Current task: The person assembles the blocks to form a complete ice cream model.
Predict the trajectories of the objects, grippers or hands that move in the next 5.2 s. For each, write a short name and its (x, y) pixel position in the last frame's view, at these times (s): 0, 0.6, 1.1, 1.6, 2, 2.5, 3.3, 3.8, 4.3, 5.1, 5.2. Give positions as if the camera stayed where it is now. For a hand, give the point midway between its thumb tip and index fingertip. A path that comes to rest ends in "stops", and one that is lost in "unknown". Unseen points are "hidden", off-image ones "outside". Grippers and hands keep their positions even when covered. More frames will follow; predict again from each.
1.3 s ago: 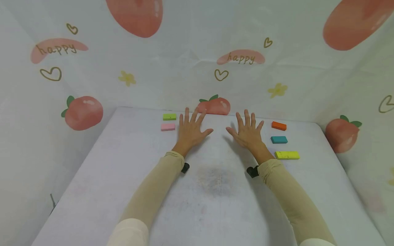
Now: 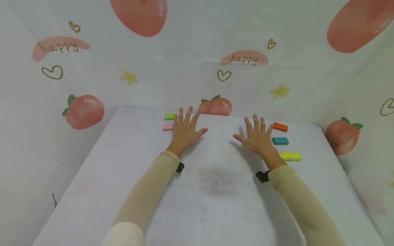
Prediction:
pink block: (169, 127) (169, 127) (169, 127) (169, 127) (169, 127) (169, 127) (171, 127) (171, 127) (173, 127) (180, 127) (181, 127)
long yellow block: (289, 156) (289, 156) (289, 156) (289, 156) (289, 156) (289, 156) (289, 156) (287, 155) (281, 154) (270, 155) (268, 155)
left hand: (202, 119) (190, 120) (180, 121) (175, 122) (170, 124) (164, 124) (163, 124) (164, 124) (165, 125) (173, 126) (174, 126)
right hand: (240, 126) (253, 130) (264, 135) (276, 141) (283, 146) (287, 154) (289, 155) (287, 154) (280, 153) (269, 155) (267, 155)

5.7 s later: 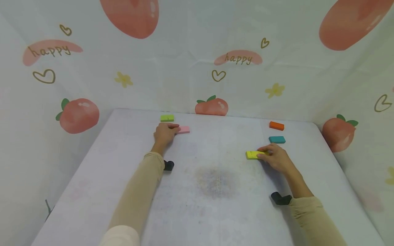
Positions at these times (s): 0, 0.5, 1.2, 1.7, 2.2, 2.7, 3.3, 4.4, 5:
pink block: (183, 130) (191, 130) (200, 132) (208, 132) (212, 135) (216, 135) (218, 135) (221, 137) (221, 137)
long yellow block: (258, 155) (252, 155) (245, 154) (241, 154) (237, 155) (233, 156) (228, 155) (220, 152) (220, 151)
left hand: (177, 128) (185, 129) (195, 129) (202, 130) (207, 131) (211, 131) (214, 132) stops
right hand: (258, 154) (252, 154) (245, 153) (241, 152) (238, 154) (234, 156) (229, 157) (221, 153) (221, 153)

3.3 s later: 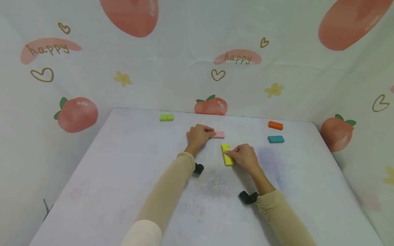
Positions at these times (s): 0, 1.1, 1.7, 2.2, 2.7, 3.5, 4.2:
long yellow block: (227, 154) (219, 151) stops
right hand: (228, 156) (220, 153) (220, 152) (220, 151) (220, 151) (221, 151) (225, 145)

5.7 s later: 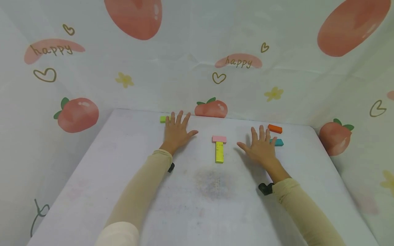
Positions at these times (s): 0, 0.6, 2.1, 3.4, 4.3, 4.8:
lime green block: (165, 120) hidden (168, 119) (177, 122) (176, 122) (181, 123)
teal block: (277, 142) hidden (275, 142) (269, 142) (264, 140) (261, 138)
right hand: (245, 136) (261, 135) (280, 139) (274, 140) (269, 139) (267, 137)

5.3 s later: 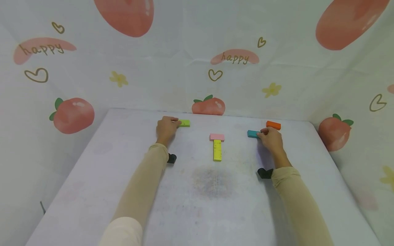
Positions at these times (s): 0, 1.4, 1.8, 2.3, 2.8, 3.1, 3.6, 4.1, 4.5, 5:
lime green block: (183, 124) (206, 128) (210, 128) (214, 129) (215, 129) stops
teal block: (255, 134) (239, 130) (234, 129) (228, 126) (226, 126) (224, 126) (220, 125) stops
left hand: (177, 121) (200, 125) (204, 126) (207, 127) (209, 127) stops
right hand: (260, 132) (243, 129) (238, 127) (233, 125) (229, 125) (228, 125) (225, 125) (222, 127) stops

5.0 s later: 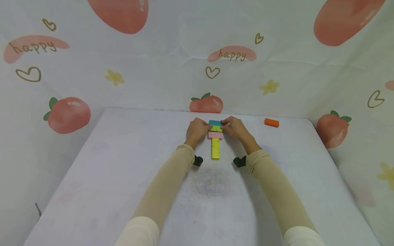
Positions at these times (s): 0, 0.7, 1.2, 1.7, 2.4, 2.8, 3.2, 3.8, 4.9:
left hand: (208, 127) (208, 129) (208, 129) (208, 127) (215, 132) (215, 136) stops
right hand: (220, 125) (220, 126) (220, 126) (219, 126) (234, 125) (242, 124) (249, 123) (263, 120) (273, 123)

